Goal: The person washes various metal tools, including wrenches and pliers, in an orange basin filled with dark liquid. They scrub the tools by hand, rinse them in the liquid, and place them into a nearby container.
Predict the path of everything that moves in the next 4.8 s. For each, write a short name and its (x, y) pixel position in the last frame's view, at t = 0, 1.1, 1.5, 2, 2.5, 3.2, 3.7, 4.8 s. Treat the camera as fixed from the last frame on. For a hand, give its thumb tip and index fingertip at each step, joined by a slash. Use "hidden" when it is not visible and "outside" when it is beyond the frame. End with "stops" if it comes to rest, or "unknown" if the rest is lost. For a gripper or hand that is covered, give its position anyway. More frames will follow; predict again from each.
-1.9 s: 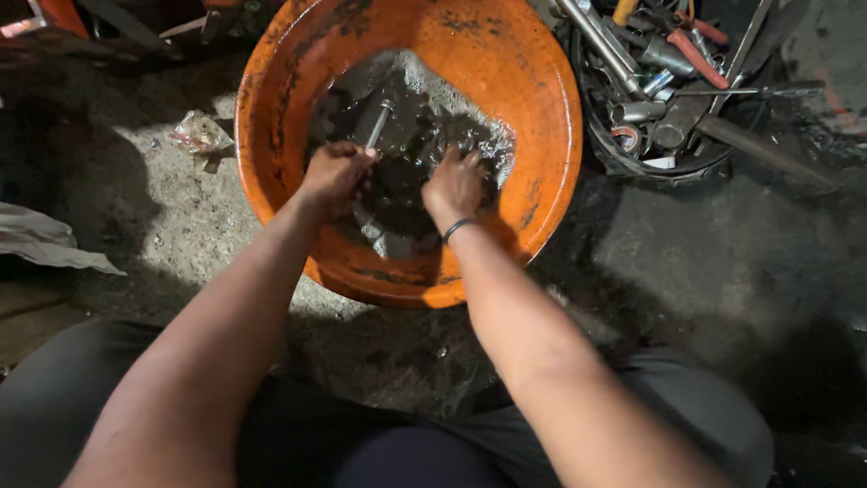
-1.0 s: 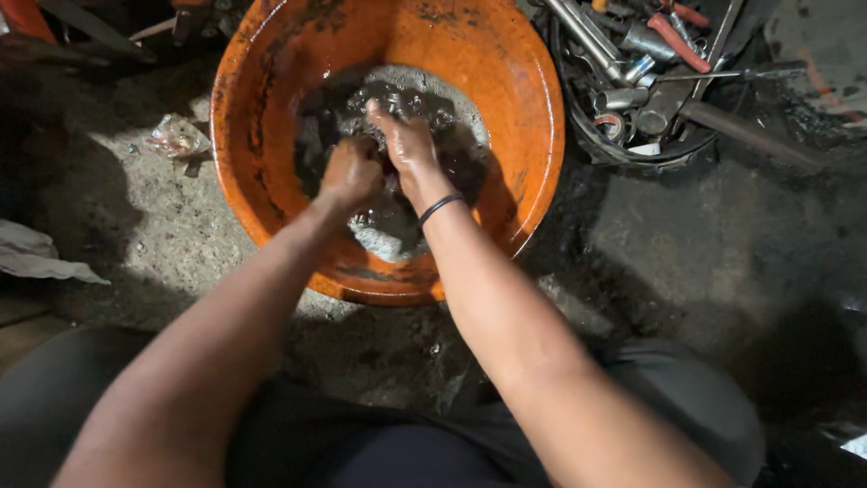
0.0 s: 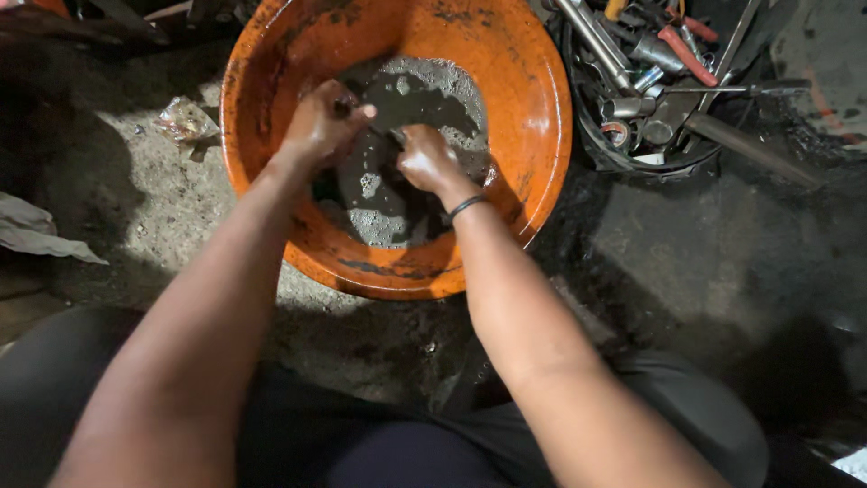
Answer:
small blue-handled screwdriver: hidden hidden hidden hidden (358, 148) (355, 158) hidden (127, 117)
steel wool scrubber: hidden (436, 144) (436, 144) (425, 170) (414, 197) (396, 147) (391, 144) hidden
left hand: (370, 110)/(348, 104) (374, 190)/(352, 135) (371, 188)/(366, 157) (359, 171)/(363, 140) (354, 138)/(365, 121) (347, 139)/(348, 122) (300, 89)/(301, 77) (361, 184)/(347, 138)
right hand: (398, 152)/(394, 140) (444, 40)/(440, 52) outside (423, 103)/(435, 85) (421, 190)/(423, 171) (397, 151)/(399, 145) (397, 143)/(402, 147) (420, 150)/(419, 132)

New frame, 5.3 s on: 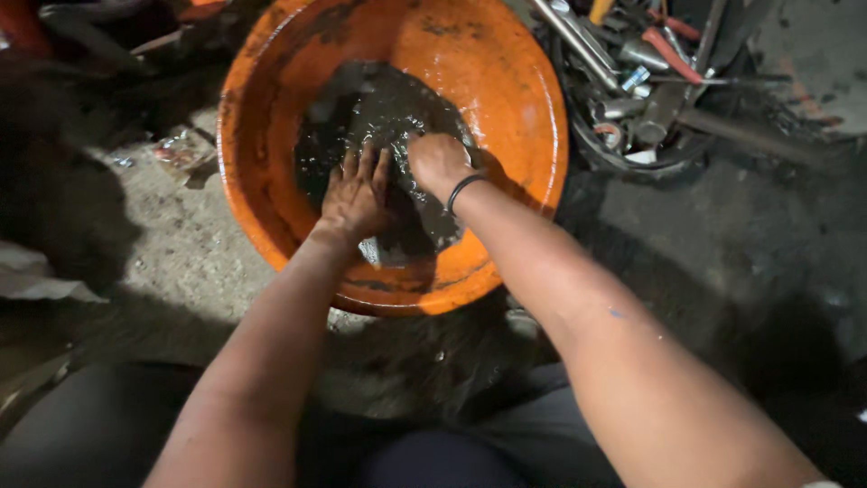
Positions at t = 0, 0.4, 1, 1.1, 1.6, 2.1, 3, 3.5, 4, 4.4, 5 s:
long steel socket wrench: (577, 46) (574, 38) (569, 27) (570, 39) (544, 53) (516, 68) hidden hidden hidden hidden hidden
slim steel wrench: hidden hidden hidden hidden hidden hidden hidden hidden hidden outside (399, 79)
left hand: (386, 202)/(382, 153) (394, 208)/(393, 137) (404, 207)/(393, 138) (400, 204)/(394, 139) (400, 212)/(397, 137) (443, 102)/(432, 96) (397, 192)/(366, 158) (455, 169)/(442, 107) (444, 169)/(435, 166) (471, 115)/(466, 111) (420, 106)/(419, 108)
right hand: (413, 148)/(420, 147) (526, 58)/(535, 39) (586, 66)/(600, 59) (577, 62)/(592, 64) outside (472, 100)/(483, 83) (692, 14)/(679, 30) unknown

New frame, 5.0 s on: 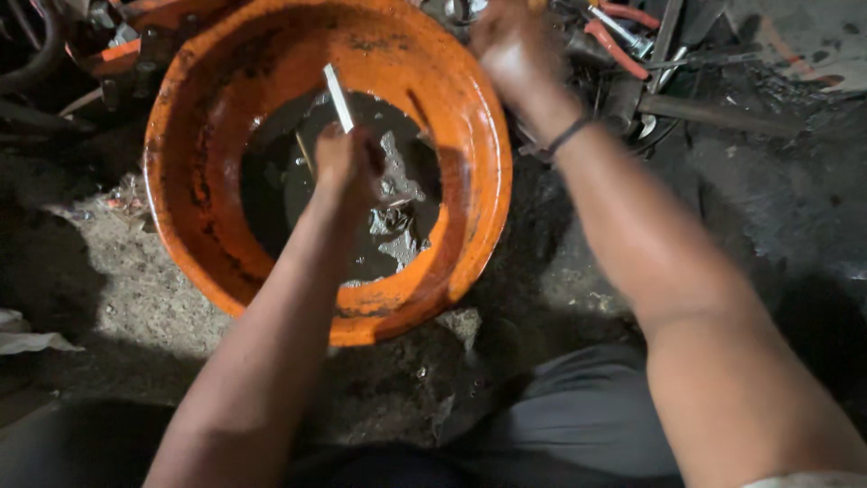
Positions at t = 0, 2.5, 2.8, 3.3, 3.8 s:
slim steel wrench: (339, 100) (357, 168) stops
wooden-handled hammer: (688, 111) hidden (687, 73) (704, 64) (704, 64)
left hand: (365, 125)/(367, 127) (323, 192)/(312, 175) (325, 191)/(316, 168) (330, 190)/(314, 169) (337, 165)/(321, 142)

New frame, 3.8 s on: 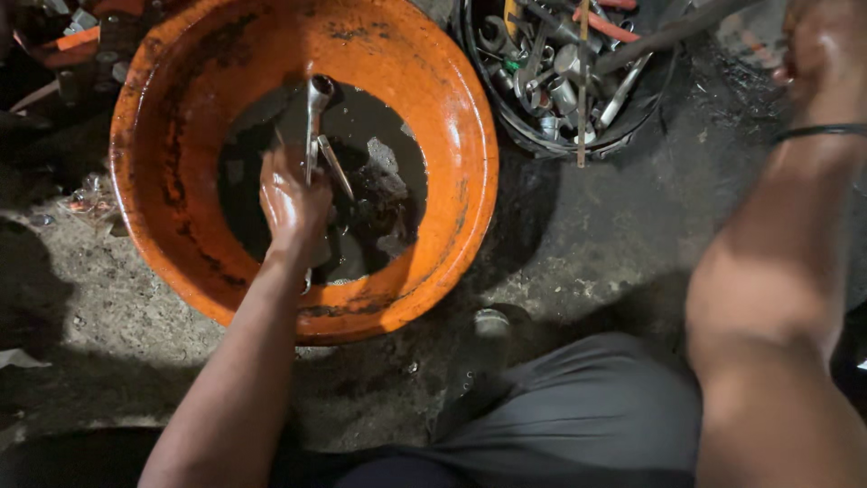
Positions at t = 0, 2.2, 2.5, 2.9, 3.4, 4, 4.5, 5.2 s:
long ring spanner: (312, 149) (321, 164) stops
black-handled screwdriver: hidden hidden hidden (341, 143) (357, 127) stops
large open-ended wrench: hidden hidden hidden hidden hidden hidden (518, 25) (321, 208)
left hand: (314, 170)/(296, 148) (341, 192)/(259, 149) (348, 200)/(269, 153) (356, 212)/(305, 180) (364, 208)/(287, 164) (360, 203)/(277, 160) (354, 197)/(276, 154) (300, 168)/(287, 176)
right hand: (767, 22)/(761, 37) outside outside (374, 172)/(377, 163) (507, 91)/(529, 55) (519, 67)/(518, 64) (492, 82)/(491, 67) (503, 49)/(517, 50)

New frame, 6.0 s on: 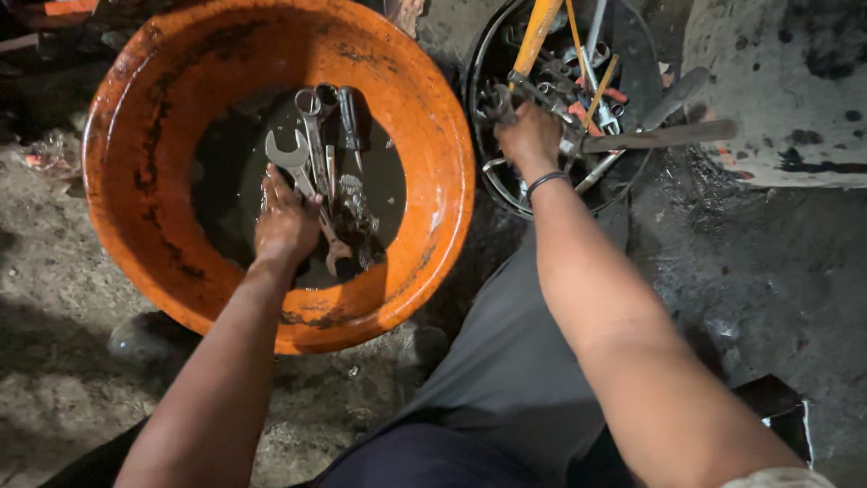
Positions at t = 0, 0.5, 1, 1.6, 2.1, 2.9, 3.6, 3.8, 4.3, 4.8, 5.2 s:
shiny open-ended wrench: hidden hidden (593, 90) (329, 144) (313, 155) hidden hidden hidden (301, 150) stops
bunch of silver wrenches: hidden hidden hidden hidden (520, 132) (283, 105) (284, 154) stops
small dark wrench: hidden hidden hidden hidden hidden hidden hidden (392, 121) (314, 160) (324, 176) (324, 176)
left hand: (320, 197)/(264, 163) (317, 199)/(262, 167) (319, 198)/(262, 166) (342, 172)/(327, 166) (330, 150)/(316, 140) (319, 134)/(311, 137) (389, 150)/(367, 116) (399, 152)/(396, 140) (308, 165)/(307, 168) (307, 175)/(289, 164) (314, 168)/(289, 160)
right hand: (500, 125)/(519, 117) (521, 132)/(536, 120) (650, 24)/(635, 40) (540, 151)/(543, 162) (524, 157)/(534, 156) (419, 180)/(441, 165) (503, 67)/(516, 73) (400, 130)/(402, 134) (515, 130)/(518, 131) (511, 128)/(511, 123) (551, 86)/(550, 86)

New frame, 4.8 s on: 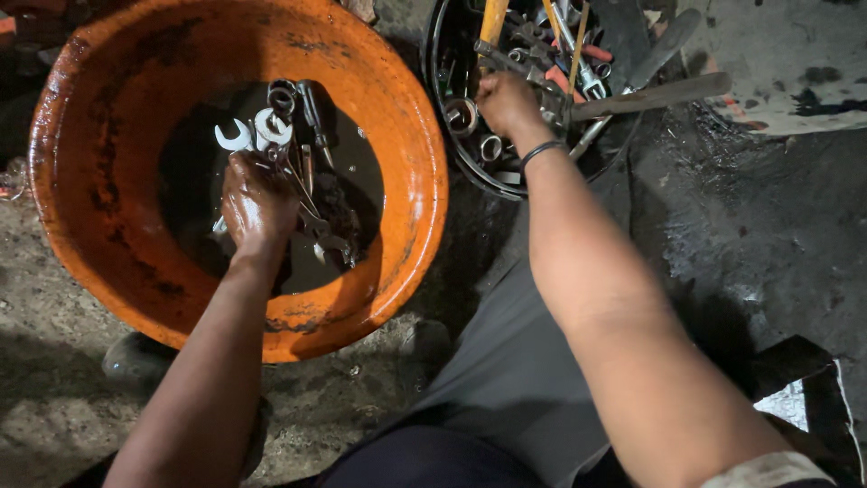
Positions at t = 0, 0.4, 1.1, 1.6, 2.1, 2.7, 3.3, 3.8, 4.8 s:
small dark open-ended wrench: hidden (499, 86) (297, 185) (314, 181) (314, 181) (314, 181) hidden hidden hidden
small silver wrench: hidden hidden hidden hidden hidden hidden (323, 182) (138, 194) (117, 206)
left hand: (269, 176)/(250, 167) (272, 168)/(245, 163) (306, 190)/(299, 186) (329, 244)/(307, 187) (315, 256)/(314, 190) (324, 249)/(311, 184) (286, 195)/(278, 185) (234, 219)/(210, 218) (246, 222)/(250, 207)
right hand: (480, 101)/(480, 96) (511, 51)/(510, 51) (502, 153)/(496, 149) (508, 112)/(525, 114) (507, 146)/(504, 142) (514, 146)/(511, 142) (350, 133)/(353, 142) (317, 220)/(321, 206) (318, 219)/(325, 196)

